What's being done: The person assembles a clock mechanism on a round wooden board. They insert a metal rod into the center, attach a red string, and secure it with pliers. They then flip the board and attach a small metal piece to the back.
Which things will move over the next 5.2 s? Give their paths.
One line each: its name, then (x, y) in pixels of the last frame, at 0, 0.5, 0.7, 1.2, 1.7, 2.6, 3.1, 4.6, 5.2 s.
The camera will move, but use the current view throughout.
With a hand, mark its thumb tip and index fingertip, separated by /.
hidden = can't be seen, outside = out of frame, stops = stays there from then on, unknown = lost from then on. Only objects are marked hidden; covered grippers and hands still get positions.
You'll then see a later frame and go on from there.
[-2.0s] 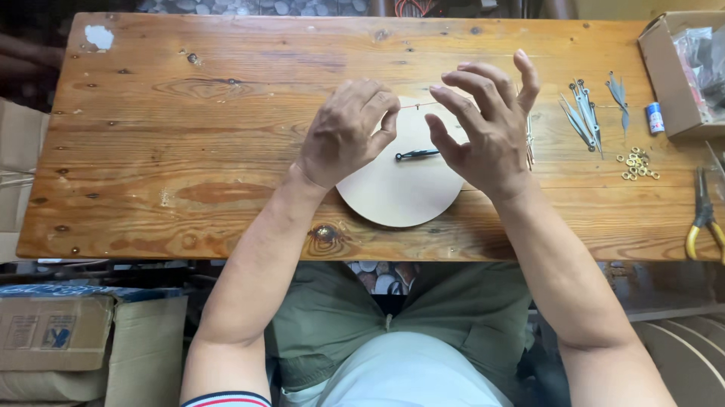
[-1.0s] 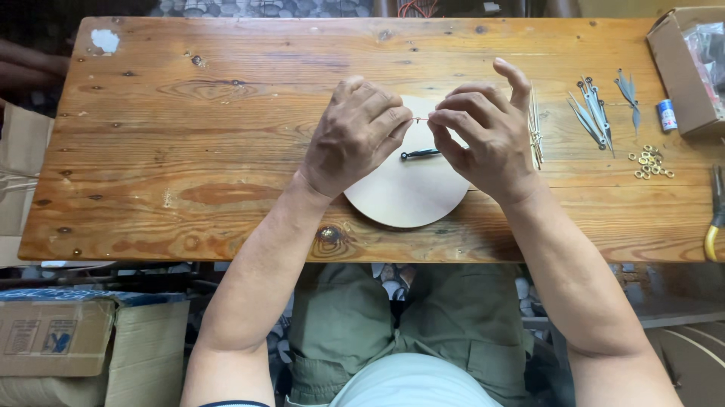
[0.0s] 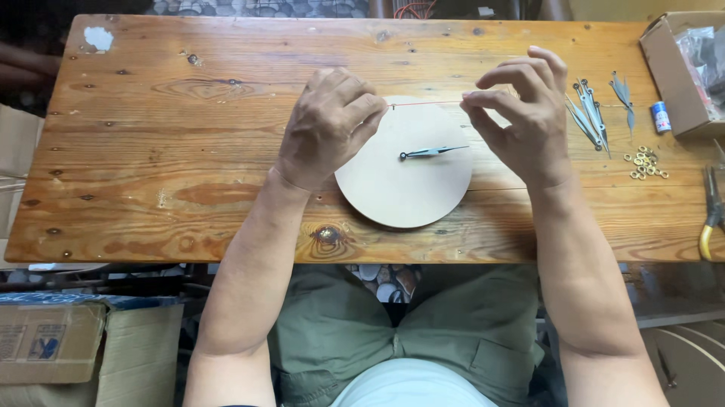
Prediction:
thin red clock second hand: (421, 103) (428, 112) (423, 118) (413, 111) (427, 113) (426, 114) (418, 126) (412, 149) (407, 151)
left hand: (386, 102)/(377, 112) (395, 110)/(390, 113) (405, 114)/(398, 120) (390, 107)/(383, 115) (403, 117)/(393, 103) (406, 110)/(391, 112) (401, 136)/(396, 126) (392, 154)/(394, 154) (391, 155)/(393, 154)
right hand: (462, 97)/(466, 101) (426, 120)/(439, 102) (421, 115)/(426, 118) (438, 104)/(438, 115) (439, 105)/(439, 117) (437, 108)/(437, 118) (425, 118)/(426, 128) (414, 145)/(417, 148) (410, 151)/(410, 150)

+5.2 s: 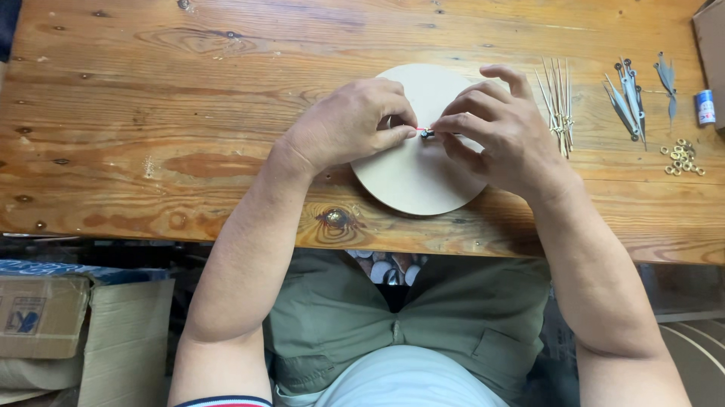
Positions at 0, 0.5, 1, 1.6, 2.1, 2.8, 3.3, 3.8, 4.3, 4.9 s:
right hand: (434, 129)/(435, 128) (431, 131)/(432, 128) (430, 130)/(432, 129) (427, 134)/(429, 130) (428, 135)/(427, 133) (431, 135)/(428, 136) (427, 128)/(430, 129) (433, 141)/(423, 133) stops

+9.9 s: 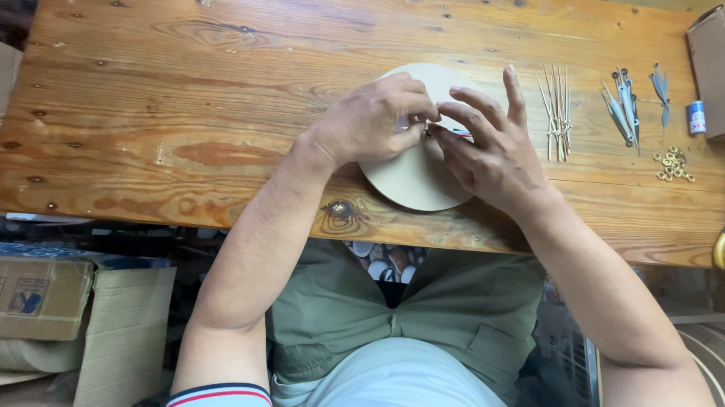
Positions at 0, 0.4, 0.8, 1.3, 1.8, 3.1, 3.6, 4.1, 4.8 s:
thin red clock second hand: (450, 132) (440, 133) (446, 131) (437, 132) (447, 132) (450, 131) (451, 131) (452, 133) (461, 113)
left hand: (425, 124)/(431, 124) (422, 128)/(423, 123) (427, 126)/(429, 125) (428, 135)/(422, 124) (429, 130)/(424, 129) (427, 128)/(423, 129) (429, 128)/(422, 129) (378, 80)/(361, 89) (373, 80)/(372, 87)
right hand: (441, 140)/(433, 133) (445, 133)/(441, 127) (435, 139)/(434, 131) (435, 136)/(440, 129) (444, 134)/(445, 124) (504, 92)/(497, 90) (503, 92)/(494, 96) (510, 101)/(496, 93) (515, 100)/(499, 94)

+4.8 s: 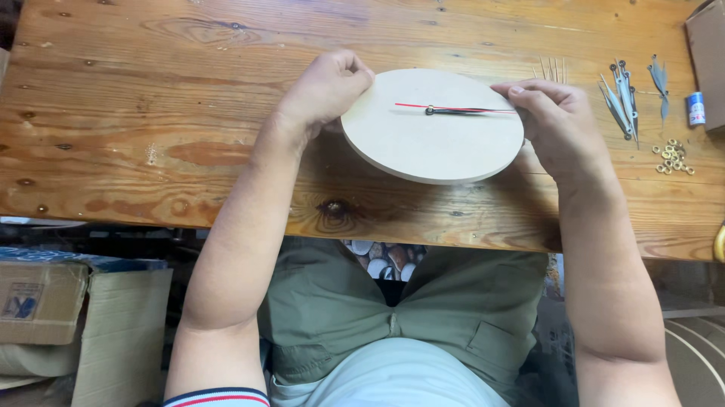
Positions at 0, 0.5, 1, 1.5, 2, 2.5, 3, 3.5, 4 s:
round wooden clock board with black hands: (432, 124) (432, 120) (414, 118) (416, 120) (416, 120) (420, 114) (434, 101) (444, 41) (457, 59)
thin red clock second hand: (455, 109) (454, 101) (438, 115) (439, 117) (439, 117) (442, 113) (459, 85) (440, 10) (470, 24)
left hand: (367, 76)/(365, 83) (370, 77)/(364, 82) (366, 59)/(366, 67) (371, 68)/(367, 69) (401, 105)/(407, 77) (370, 63)/(356, 74) (369, 46)/(359, 63) (371, 37)/(394, 52) (374, 39)/(379, 60)
right hand: (510, 94)/(494, 88) (518, 93)/(500, 82) (500, 101)/(488, 94) (496, 107)/(484, 97) (495, 106)/(483, 94) (504, 100)/(492, 85) (537, 81)/(517, 62) (459, 86)/(463, 69) (448, 98)/(447, 79)

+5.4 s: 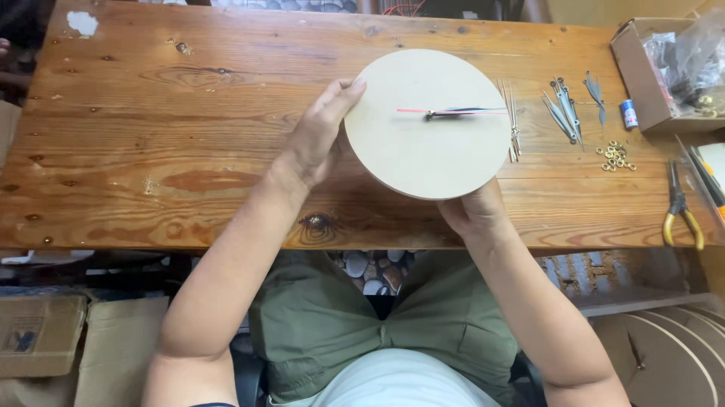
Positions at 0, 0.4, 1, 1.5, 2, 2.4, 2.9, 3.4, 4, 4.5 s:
round wooden clock board with black hands: (428, 124) (421, 143) (404, 170) stops
thin red clock second hand: (452, 112) (443, 135) (427, 176) (426, 174) (424, 175) (425, 174) (412, 170) (403, 168) (402, 165) hidden
left hand: (361, 85)/(369, 92) (381, 141)/(385, 140) (378, 157)/(371, 150) (384, 163)/(368, 148) (379, 170)/(340, 156) (386, 181)/(380, 142) (406, 184)/(403, 166) stops
right hand: (442, 155)/(433, 133) (443, 167)/(432, 144) (477, 135)/(477, 118) (456, 140)/(449, 123) (453, 142)/(446, 125) (451, 140)/(445, 124) (415, 176)/(416, 160) (407, 177)/(414, 165) (405, 172)/(413, 162) (410, 170)/(417, 162)

